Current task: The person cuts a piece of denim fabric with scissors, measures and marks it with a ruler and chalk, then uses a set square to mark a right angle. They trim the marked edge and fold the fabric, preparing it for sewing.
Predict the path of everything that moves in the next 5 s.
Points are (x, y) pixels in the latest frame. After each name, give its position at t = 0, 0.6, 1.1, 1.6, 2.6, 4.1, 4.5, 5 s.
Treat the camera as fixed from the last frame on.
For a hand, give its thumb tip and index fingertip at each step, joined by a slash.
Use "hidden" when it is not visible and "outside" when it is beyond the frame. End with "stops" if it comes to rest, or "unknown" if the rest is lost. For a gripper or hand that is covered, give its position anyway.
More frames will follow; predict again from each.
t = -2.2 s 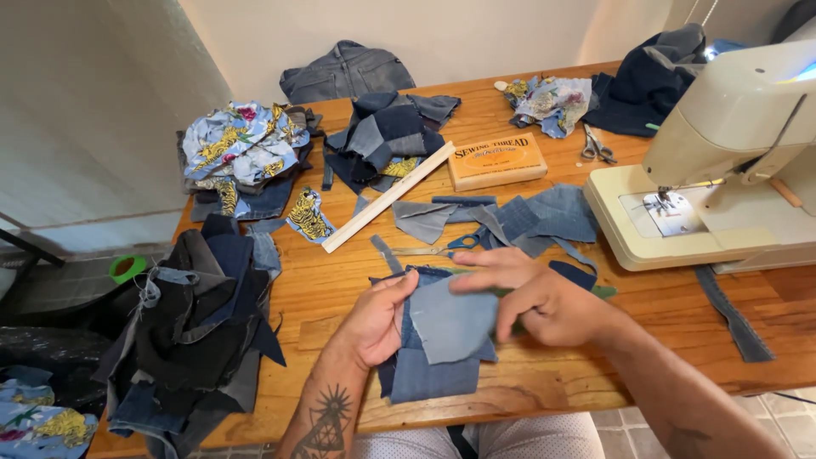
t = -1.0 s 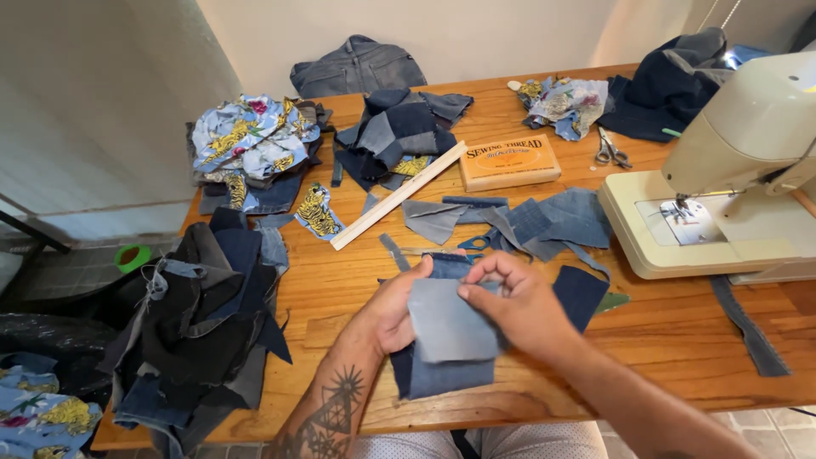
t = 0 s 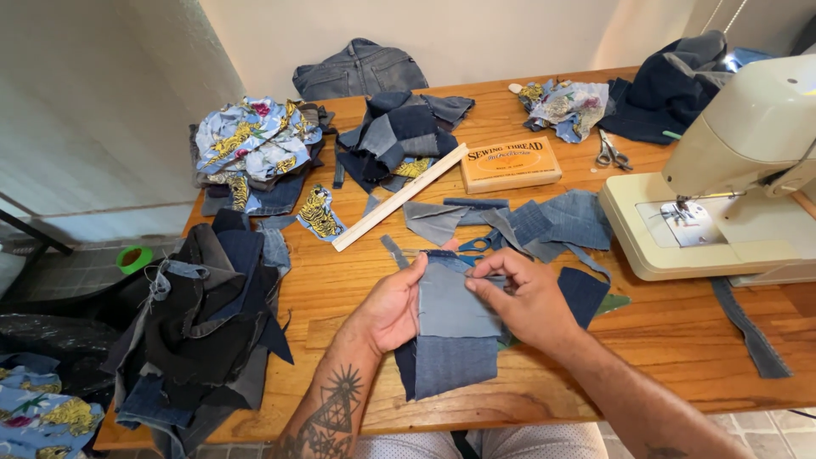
small grey-blue denim square: (458, 302) (464, 306) (467, 290) (500, 309) (453, 305) (451, 314) (447, 309) (450, 301)
blue and navy denim patchwork strip: (451, 351) (453, 354) (448, 332) (442, 337) (432, 327) (432, 328) (433, 326) (440, 332)
left hand: (426, 246)/(456, 264) (447, 263)/(466, 261) (423, 290)/(435, 276) (440, 311)/(445, 304) (430, 283)/(437, 273) (433, 283)/(430, 278) (424, 280)/(420, 282) (431, 288)/(422, 281)
right hand: (469, 283)/(473, 274) (468, 308)/(469, 258) (504, 280)/(490, 274) (497, 299)/(506, 283) (454, 329)/(449, 321) (448, 295)/(428, 283) (449, 294)/(436, 287) (458, 268)/(451, 261)

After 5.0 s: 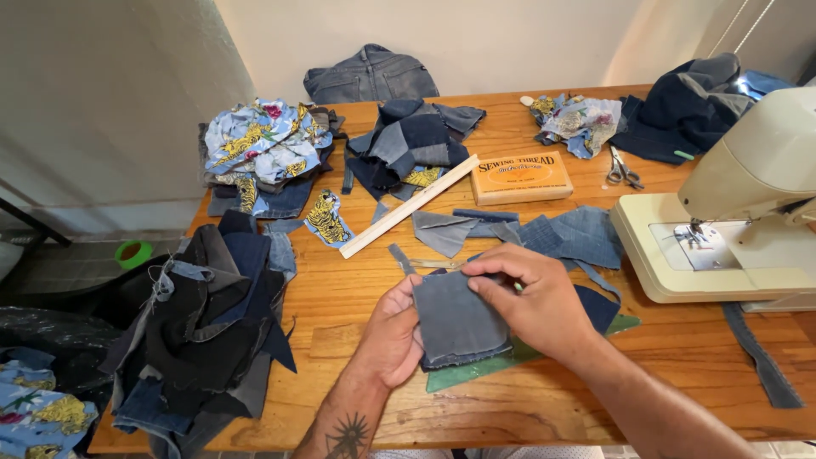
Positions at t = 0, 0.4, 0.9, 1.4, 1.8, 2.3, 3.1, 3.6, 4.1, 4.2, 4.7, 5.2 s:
blue and navy denim patchwork strip: (449, 346) (447, 349) (448, 347) (442, 339) (441, 341) (441, 340) (437, 339) (437, 325) stops
left hand: (440, 300)/(432, 292) (430, 290)/(429, 290) (430, 291)/(433, 288) (430, 290)/(434, 287) (437, 292)/(435, 294) (440, 294)/(434, 297) (444, 300)/(425, 294) (423, 320)/(441, 311) (456, 346)/(427, 337) (456, 344)/(431, 343) (437, 339)/(433, 346) (438, 341)/(437, 327)
right hand: (471, 282)/(464, 274) (479, 281)/(473, 275) (481, 283)/(482, 245) (475, 297)/(481, 273) (450, 300)/(441, 281) (450, 298)/(462, 289) (457, 284)/(461, 282) (456, 279)/(459, 278) (457, 276)/(460, 275) (457, 276)/(459, 274) (458, 276)/(461, 273) (457, 284)/(460, 281)

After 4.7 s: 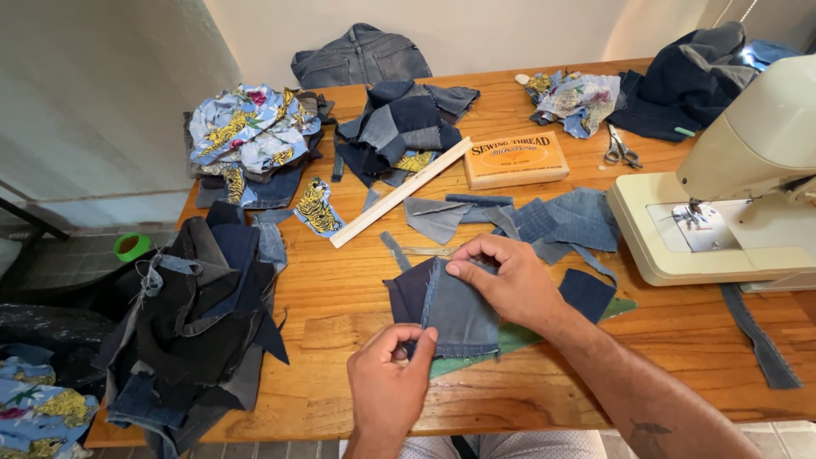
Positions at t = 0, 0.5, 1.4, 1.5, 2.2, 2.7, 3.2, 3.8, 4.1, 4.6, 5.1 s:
small grey-blue denim square: (462, 309) (463, 312) (466, 314) (467, 315) (461, 318) (471, 320) (454, 324) (453, 332) (460, 336) (459, 327) (480, 329)
blue and navy denim patchwork strip: (426, 311) (428, 312) (428, 312) (430, 313) (425, 304) (443, 334) (446, 338) (447, 336) (449, 328) (453, 329) (468, 344)
left hand: (430, 331)/(426, 338) (431, 332)/(430, 319) (437, 340)/(430, 318) (442, 343)/(435, 324) (435, 327)/(428, 330) (447, 336)/(432, 291) (440, 334)/(432, 322) (448, 341)/(442, 300) (453, 345)/(463, 337) (463, 349)/(467, 335) (460, 335)/(461, 319)
right hand: (450, 266)/(453, 263) (449, 275)/(453, 271) (454, 274)/(457, 270) (453, 275)/(456, 270) (449, 298)/(453, 284) (453, 299)/(455, 289) (465, 357)/(462, 339) (473, 345)/(469, 334) (479, 346)/(473, 336) (483, 347)/(480, 340) (519, 342)/(514, 341)

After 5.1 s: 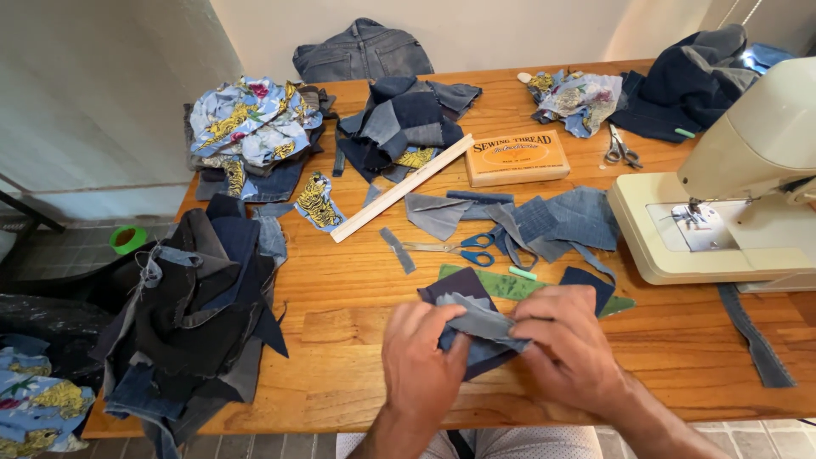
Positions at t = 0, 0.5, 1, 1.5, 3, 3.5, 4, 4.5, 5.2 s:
small grey-blue denim square: (482, 321) (533, 283) (529, 276) (514, 303) (551, 299) (495, 316) (476, 313) (476, 319) (511, 323)
blue and navy denim patchwork strip: (469, 335) (482, 317) (492, 340) (477, 350) (464, 341) (445, 355) (448, 364) (447, 365) (468, 364)
left hand: (461, 327)/(463, 311) (461, 326)/(454, 324) (442, 316)/(454, 307) (501, 336)/(494, 306) (476, 292)/(473, 298) (468, 270)/(469, 268) (459, 280)/(465, 267) (451, 278)/(460, 255) (477, 343)/(473, 300)
right hand: (521, 334)/(515, 333) (567, 281)/(567, 273) (554, 290)/(555, 285) (535, 311)/(537, 303) (554, 286)/(544, 284) (518, 300)/(526, 295) (490, 291)/(496, 294) (487, 306)/(511, 278) (528, 287)/(548, 282)

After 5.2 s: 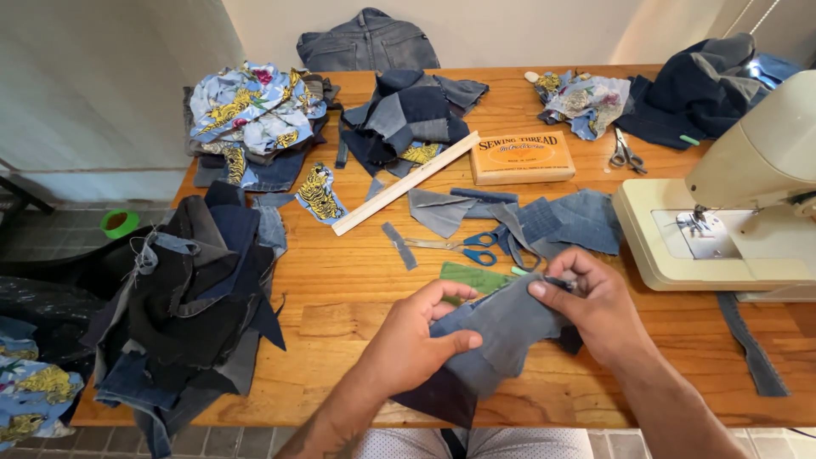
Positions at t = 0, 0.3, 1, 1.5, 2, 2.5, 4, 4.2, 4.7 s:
small grey-blue denim square: (514, 324) (514, 332) (508, 349) (508, 349) (506, 346) (510, 344) (505, 352) stops
blue and navy denim patchwork strip: (469, 363) (467, 369) (456, 372) (452, 376) (448, 377) (448, 377) (450, 370) (451, 377) (451, 381)
left hand: (480, 343)/(477, 299) (478, 340)/(464, 324) (472, 332)/(459, 337) (471, 346)/(458, 313) (468, 339)/(461, 315) (469, 338)/(468, 334) (468, 339)/(461, 326) (470, 344)/(471, 336) (473, 343)/(479, 321)
right hand: (532, 288)/(552, 284) (550, 308)/(567, 295) (546, 333)/(536, 314) (558, 329)/(559, 326) (552, 327)/(559, 325) (559, 333)/(568, 331) (551, 334)/(560, 333) (555, 333)/(564, 332) (558, 340)/(568, 340)

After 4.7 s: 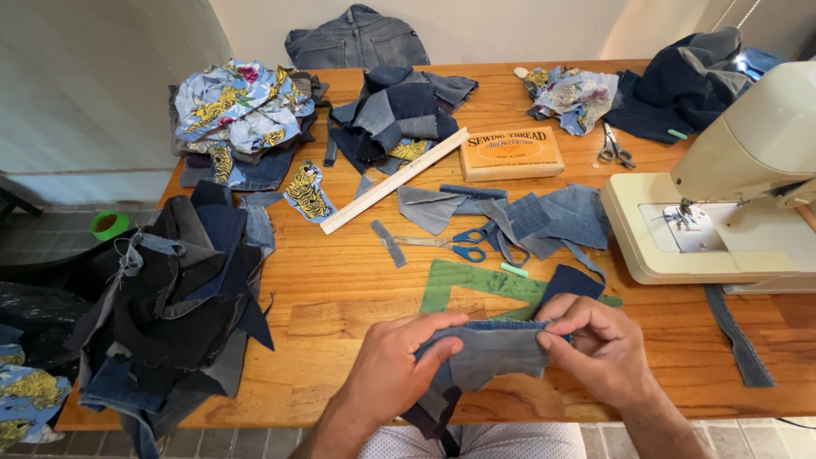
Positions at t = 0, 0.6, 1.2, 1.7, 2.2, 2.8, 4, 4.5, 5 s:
small grey-blue denim square: (498, 353) (497, 351) (504, 351) (510, 350) (507, 345) (500, 337) (490, 212) (466, 226) (468, 231)
blue and navy denim patchwork strip: (439, 380) (439, 381) (445, 374) (448, 375) (446, 368) (443, 359) (489, 288) (470, 298) (468, 304)
left hand: (460, 342)/(466, 319) (461, 341)/(473, 332) (466, 333)/(470, 326) (471, 336)/(480, 326) (471, 325)/(470, 323) (466, 319)/(465, 305) (495, 188)/(492, 187) (456, 205)/(461, 204) (458, 207)/(467, 209)
right hand: (545, 338)/(555, 338) (539, 326)/(550, 325) (542, 327)/(557, 329) (545, 326)/(561, 329) (545, 318)/(561, 321) (541, 310)/(555, 309) (515, 247)/(499, 206) (469, 308)/(494, 269) (471, 279)/(463, 271)

